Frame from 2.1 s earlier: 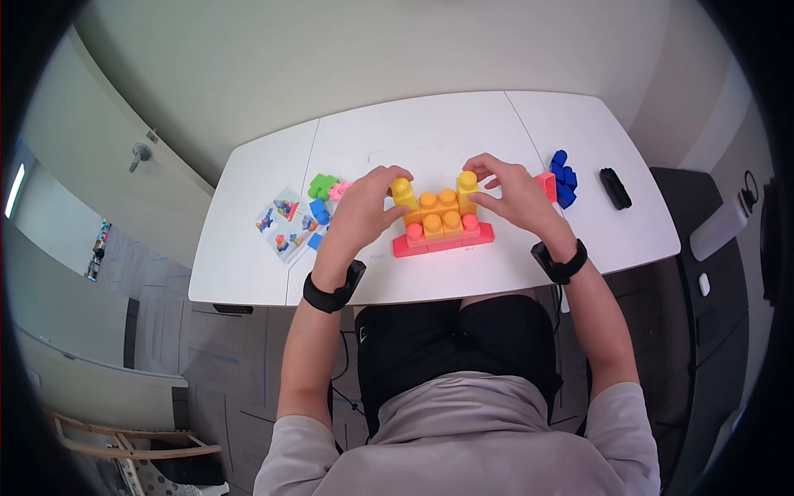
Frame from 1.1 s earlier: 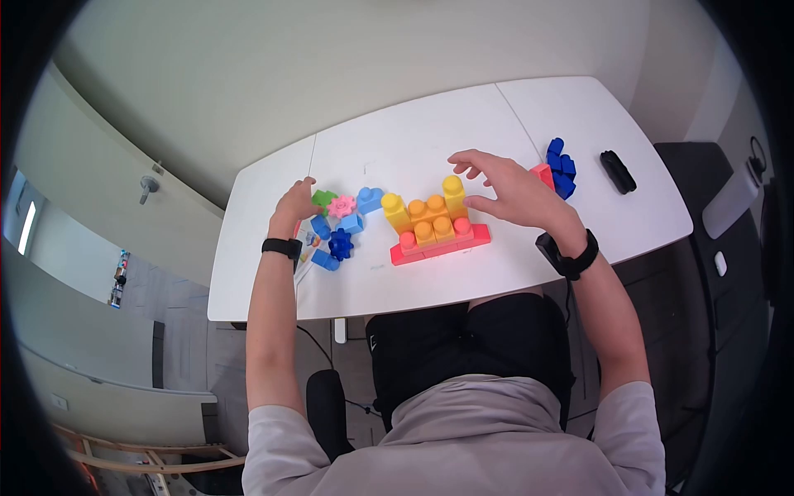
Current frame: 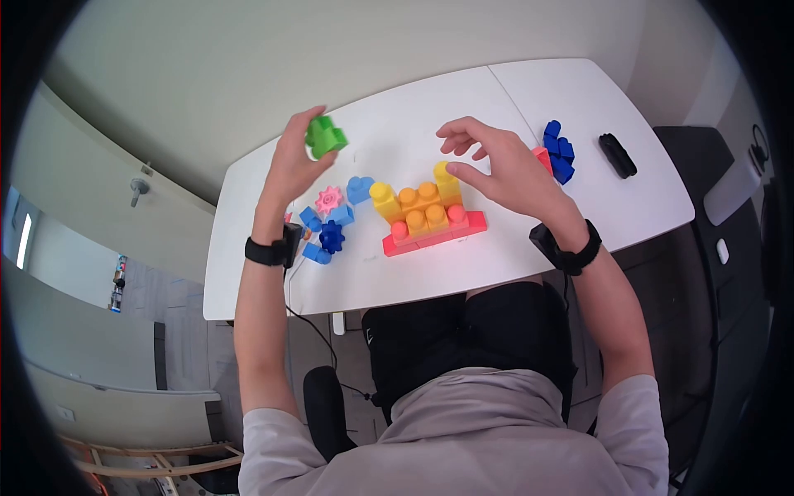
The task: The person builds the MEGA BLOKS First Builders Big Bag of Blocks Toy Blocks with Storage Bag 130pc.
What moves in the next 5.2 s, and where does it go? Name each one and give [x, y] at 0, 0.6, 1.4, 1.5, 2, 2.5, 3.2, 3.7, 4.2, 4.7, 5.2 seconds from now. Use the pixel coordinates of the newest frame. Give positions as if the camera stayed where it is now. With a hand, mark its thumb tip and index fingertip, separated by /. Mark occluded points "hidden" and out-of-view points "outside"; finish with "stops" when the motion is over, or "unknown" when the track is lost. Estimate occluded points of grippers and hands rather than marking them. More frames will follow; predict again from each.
green single-stud block: [320, 130] [426, 205] [389, 177] [374, 172] [369, 181] [374, 184] stops
green single-stud block: [331, 141] [436, 180] [430, 152] [439, 156] [445, 150] [445, 159] stops
left hand: [332, 150]/[324, 105] [416, 213]/[452, 154] [400, 189]/[374, 147] [382, 183]/[362, 148] [370, 188]/[361, 160] [376, 194]/[365, 169] [277, 185]/[271, 168] [309, 183]/[303, 168] [303, 183]/[297, 167] stops
right hand: [452, 165]/[442, 133] [421, 191]/[428, 151] [427, 176]/[429, 128] [433, 176]/[432, 133] [441, 166]/[446, 134] [442, 174]/[446, 139] [452, 178]/[446, 145] stops

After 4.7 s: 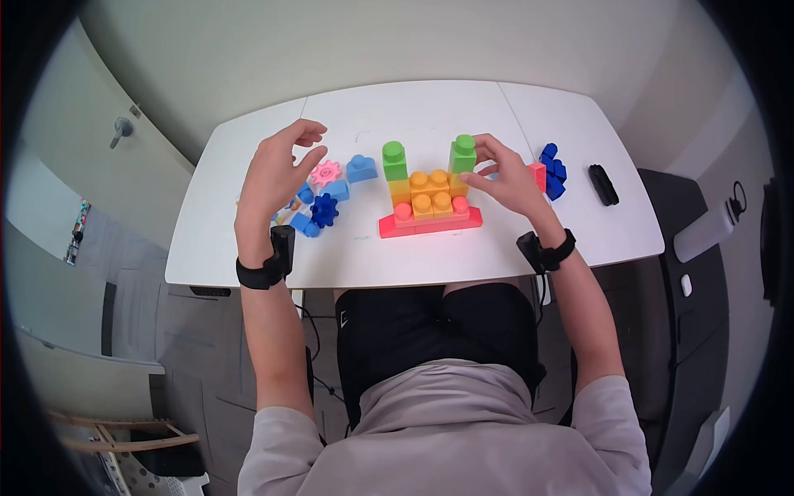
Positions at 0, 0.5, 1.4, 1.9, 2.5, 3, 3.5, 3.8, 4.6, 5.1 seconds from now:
dark blue single-stud block: [555, 188] [555, 188] [555, 188] [555, 188] [555, 188] [555, 188] [566, 171] [482, 171] [417, 161] [422, 174]
left hand: [323, 146]/[321, 129] [318, 151]/[316, 132] [301, 162]/[296, 151] [302, 178]/[300, 165] [308, 176]/[305, 160] [322, 174]/[317, 159] [326, 170]/[322, 154] [401, 173]/[399, 146] [413, 168]/[419, 145] [415, 173]/[419, 156]
right hand: [461, 173]/[465, 142] [461, 174]/[463, 141] [462, 174]/[463, 145] [462, 173]/[463, 145] [505, 152]/[506, 126] [553, 184]/[559, 165] [568, 176]/[574, 152] [490, 182]/[493, 140] [468, 169]/[475, 118] [548, 134]/[556, 119]

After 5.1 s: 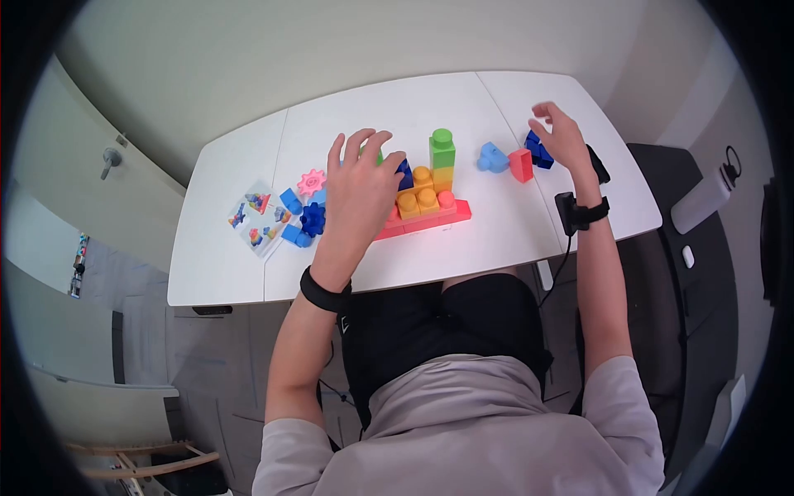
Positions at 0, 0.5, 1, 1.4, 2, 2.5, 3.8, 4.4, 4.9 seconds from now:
dark blue single-stud block: [543, 159] [543, 159] [518, 106] [428, 147] [419, 162] [421, 169] stops
dark blue single-stud block: hidden hidden [528, 151] [528, 151] [528, 151] [528, 151] [543, 150] [423, 162] [396, 152]
left hand: [396, 173]/[398, 156] [378, 160]/[376, 134] [372, 159]/[369, 143] [373, 159]/[367, 147] [374, 161]/[368, 144] [375, 162]/[370, 138] [369, 162]/[364, 140] [416, 175]/[408, 139] [396, 156]/[388, 132]
right hand: [529, 119]/[536, 102] [539, 162]/[545, 142] [523, 117]/[519, 79] [444, 159]/[435, 121] [436, 168]/[420, 143] [435, 176]/[418, 137] [545, 148]/[551, 139] [448, 174]/[461, 160] [442, 155]/[444, 129]

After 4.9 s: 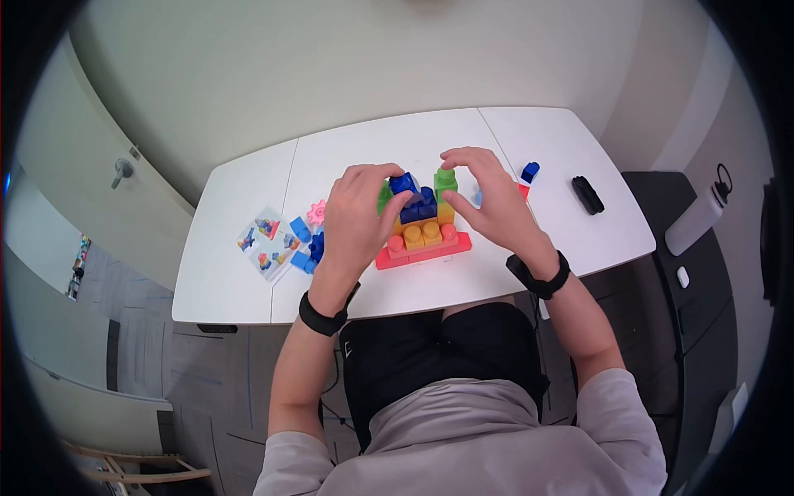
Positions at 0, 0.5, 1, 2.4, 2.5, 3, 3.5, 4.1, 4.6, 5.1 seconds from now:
dark blue single-stud block: [530, 172] [530, 172] [530, 172] [445, 141] [426, 159] [415, 178] [413, 188] [409, 191] [414, 190] [424, 188]
left hand: [404, 191]/[398, 170] [402, 191]/[400, 172] [401, 189]/[399, 163] [387, 201]/[387, 173] [387, 201]/[389, 170] [397, 200]/[390, 174] [400, 198]/[393, 173] [383, 201]/[398, 173] stops
right hand: [446, 191]/[449, 167] [448, 192]/[443, 165] [471, 163]/[474, 139] [454, 153]/[450, 117] [442, 168]/[433, 132] [436, 183]/[418, 158] [436, 191]/[417, 168] [445, 188]/[427, 169] stops

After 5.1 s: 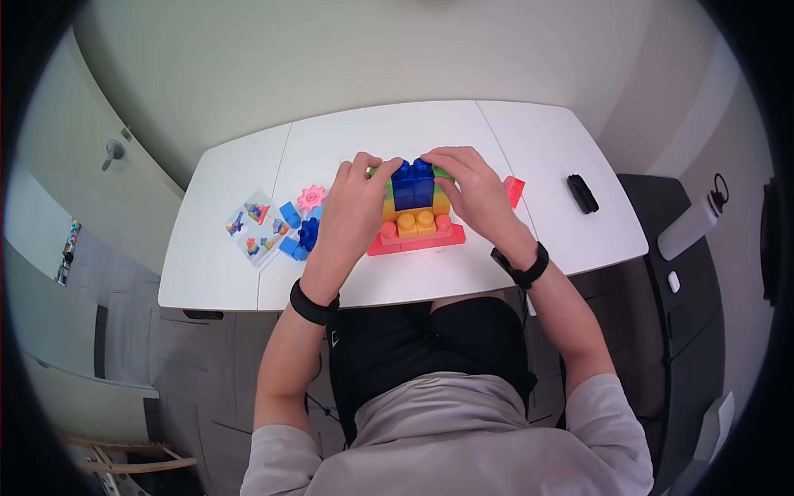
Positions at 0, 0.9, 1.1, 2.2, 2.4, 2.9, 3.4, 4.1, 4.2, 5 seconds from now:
medium blue single-stud block: [290, 215] [290, 215] [290, 215] [350, 173] [390, 189] [425, 151] [419, 159] [425, 159] [426, 158] [432, 158]
medium blue single-stud block: [293, 248] [293, 248] [293, 248] [293, 248] [293, 248] [293, 248] [297, 250] [299, 219] [320, 187] [409, 160]
left hand: [380, 190]/[396, 159] [260, 180]/[259, 167] [271, 194]/[271, 183] [356, 189]/[346, 160] [399, 209]/[391, 164] [302, 215]/[294, 192] [291, 258]/[289, 235] [289, 226]/[300, 205] [310, 198]/[320, 177] [394, 165]/[387, 147]
right hand: [439, 179]/[425, 154] [482, 180]/[474, 164] [482, 179]/[474, 163] [429, 196]/[425, 153] [408, 205]/[406, 165] [439, 156]/[435, 131] [431, 160]/[419, 134] [432, 165]/[418, 133] [434, 163]/[420, 131] [430, 165]/[430, 137]

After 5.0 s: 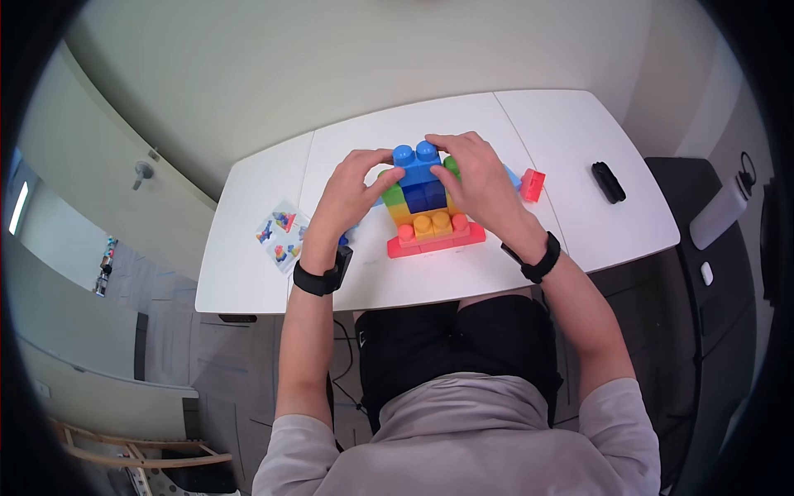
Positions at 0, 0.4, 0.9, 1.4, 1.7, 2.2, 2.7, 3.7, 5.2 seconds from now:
light blue wide rounded block: [365, 197] [365, 197] [402, 122] [415, 147] stops
light blue single-stud block: [346, 220] [346, 220] [346, 220] [346, 220] [346, 220] [346, 220] [354, 209] [402, 117] [394, 122]
red curved block: [532, 185] [532, 185] [532, 185] [532, 185] [532, 185] [532, 185] [532, 185] [532, 185] [495, 234]
left hand: [401, 169]/[394, 151] [365, 194]/[363, 174] [385, 121]/[385, 94] [407, 148]/[405, 120] [382, 143]/[374, 109] [343, 223]/[338, 209] [351, 213]/[347, 200] [422, 122]/[420, 106] [446, 237]/[458, 211]
right hand: [436, 166]/[432, 139] [437, 167]/[432, 139] [437, 169]/[444, 106] [498, 140]/[510, 91] [514, 168]/[514, 143] [513, 169]/[516, 146] [515, 169]/[515, 145] [522, 156]/[532, 144] [503, 224]/[481, 202]

